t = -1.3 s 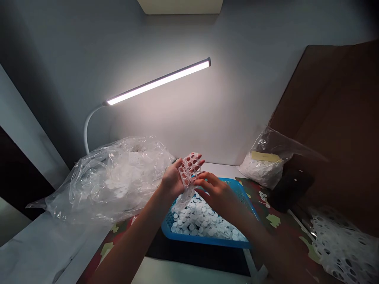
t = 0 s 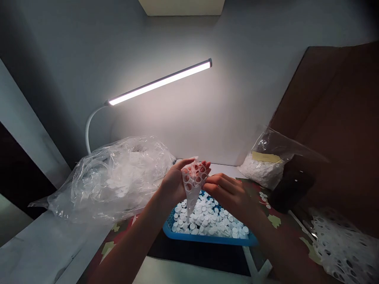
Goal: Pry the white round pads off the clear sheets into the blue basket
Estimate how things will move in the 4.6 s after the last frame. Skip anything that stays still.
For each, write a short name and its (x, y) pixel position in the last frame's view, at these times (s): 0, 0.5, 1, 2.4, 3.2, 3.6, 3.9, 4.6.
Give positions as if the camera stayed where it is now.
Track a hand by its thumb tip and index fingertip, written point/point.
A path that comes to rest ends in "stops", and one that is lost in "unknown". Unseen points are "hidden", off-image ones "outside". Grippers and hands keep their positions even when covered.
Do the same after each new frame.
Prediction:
translucent perforated sheet of white round pads: (194, 181) (205, 188) (218, 188) (202, 189) (196, 177) (200, 185) (198, 189) (197, 185)
left hand: (195, 160)/(205, 161) (194, 154)/(209, 171) (202, 161)/(229, 177) (208, 169)/(215, 172) (197, 163)/(205, 166) (202, 167)/(211, 170) (199, 168)/(208, 171) (202, 167)/(206, 172)
right hand: (209, 188)/(204, 192) (218, 179)/(215, 177) (225, 170)/(226, 170) (219, 180)/(217, 180) (221, 195)/(221, 193) (217, 182)/(213, 179) (218, 197)/(214, 198) (214, 186)/(208, 179)

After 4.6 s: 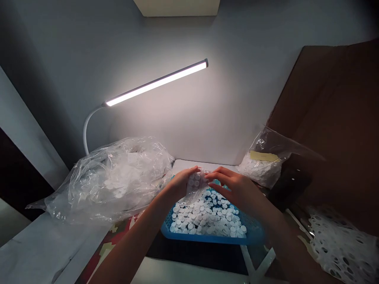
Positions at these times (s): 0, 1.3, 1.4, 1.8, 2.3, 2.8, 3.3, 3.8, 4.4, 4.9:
translucent perforated sheet of white round pads: (195, 185) (202, 196) (204, 195) (201, 195) (200, 195) (199, 189) (196, 189) (208, 203) (201, 184) (193, 173)
left hand: (200, 167)/(204, 172) (201, 164)/(211, 168) (203, 166)/(212, 169) (204, 167)/(214, 171) (204, 167)/(216, 170) (203, 162)/(212, 162) (198, 166)/(204, 168) (205, 167)/(214, 169) (200, 165)/(210, 165) (188, 159)/(195, 158)
right hand: (212, 186)/(206, 179) (210, 182)/(205, 176) (209, 183)/(205, 180) (208, 184)/(207, 182) (208, 184)/(207, 185) (209, 181)/(204, 177) (203, 212)/(203, 223) (204, 185)/(202, 185) (201, 183)/(200, 184) (200, 195)/(195, 191)

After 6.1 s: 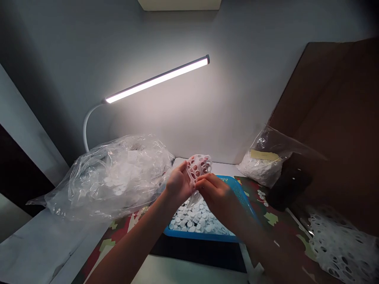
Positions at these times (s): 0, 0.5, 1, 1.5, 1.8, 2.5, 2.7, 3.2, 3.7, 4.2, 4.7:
translucent perforated sheet of white round pads: (198, 173) (187, 168) (192, 169) (192, 173) (189, 175) (196, 171) (196, 171) (188, 176) (191, 169) (192, 177) (185, 178)
left hand: (189, 161)/(200, 156) (180, 156)/(192, 152) (185, 157)/(198, 154) (186, 156)/(196, 151) (181, 156)/(191, 152) (190, 158)/(201, 156) (191, 158)/(201, 155) (184, 157)/(195, 152) (185, 155)/(194, 152) (186, 153)/(196, 150) (179, 153)/(192, 153)
right hand: (201, 187)/(196, 193) (194, 197)/(187, 192) (196, 189)/(186, 184) (198, 188)/(192, 187) (201, 197)/(191, 204) (197, 187)/(188, 182) (197, 189)/(185, 183) (203, 193)/(196, 203) (202, 190)/(194, 185) (204, 183)/(194, 178) (205, 195)/(197, 195)

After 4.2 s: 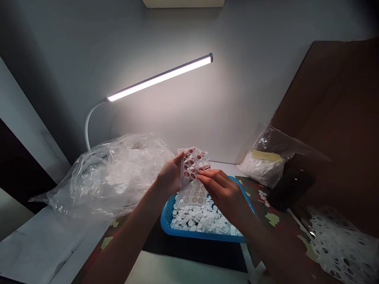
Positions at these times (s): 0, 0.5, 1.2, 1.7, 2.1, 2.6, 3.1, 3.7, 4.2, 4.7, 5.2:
translucent perforated sheet of white round pads: (193, 177) (187, 177) (192, 177) (193, 176) (185, 160) (192, 168) (193, 171) (185, 160) (188, 171) (190, 173) (203, 178)
left hand: (187, 152)/(197, 149) (180, 153)/(193, 153) (196, 156)/(200, 152) (202, 169)/(201, 153) (195, 161)/(181, 145) (204, 170)/(191, 146) (204, 172)/(189, 144) (197, 169)/(188, 149) (200, 169)/(182, 147) (199, 169)/(183, 148) (201, 163)/(206, 164)
right hand: (205, 183)/(196, 177) (207, 194)/(198, 194) (205, 185)/(197, 177) (210, 190)/(199, 185) (204, 201)/(197, 200) (210, 179)/(203, 170) (210, 181)/(205, 179) (206, 198)/(203, 205) (205, 181)/(195, 176) (204, 182)/(197, 180) (218, 170)/(223, 169)

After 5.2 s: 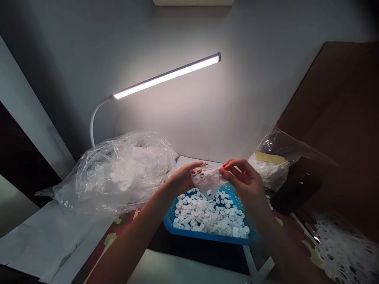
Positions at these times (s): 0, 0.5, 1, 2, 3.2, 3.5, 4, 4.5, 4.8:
translucent perforated sheet of white round pads: (207, 178) (233, 168) (225, 170) (211, 183) (205, 178) (207, 178) (204, 171) (203, 179) (204, 179)
left hand: (205, 163)/(209, 164) (207, 158)/(230, 177) (210, 161)/(215, 163) (216, 165)/(223, 172) (214, 167)/(216, 171) (213, 166)/(216, 171) (201, 162)/(207, 163) (206, 164)/(212, 164) (206, 166)/(214, 165)
right hand: (223, 170)/(228, 169) (250, 158)/(256, 159) (241, 166)/(249, 170) (215, 176)/(212, 172) (211, 178)/(207, 173) (213, 179)/(207, 175) (205, 194)/(201, 197) (210, 179)/(207, 176) (211, 178)/(208, 177)

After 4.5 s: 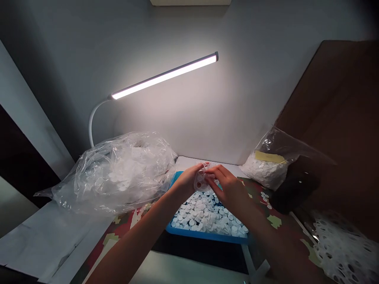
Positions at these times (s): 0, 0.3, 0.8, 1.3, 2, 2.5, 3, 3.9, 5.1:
translucent perforated sheet of white round pads: (202, 178) (203, 178) (199, 171) (202, 171) (206, 172) (201, 171) (201, 168) hidden (201, 170)
left hand: (205, 164)/(211, 164) (205, 165)/(212, 165) (196, 161)/(201, 162) (199, 159)/(207, 159) (203, 160)/(210, 158) (198, 160)/(205, 157) (196, 158)/(202, 154) unknown
right hand: (208, 179)/(206, 175) (209, 177)/(207, 176) (202, 200)/(199, 202) (205, 184)/(200, 177) (208, 180)/(206, 182) (206, 190)/(201, 190) (204, 185)/(195, 178) (203, 191)/(197, 191) (196, 193)/(187, 187)

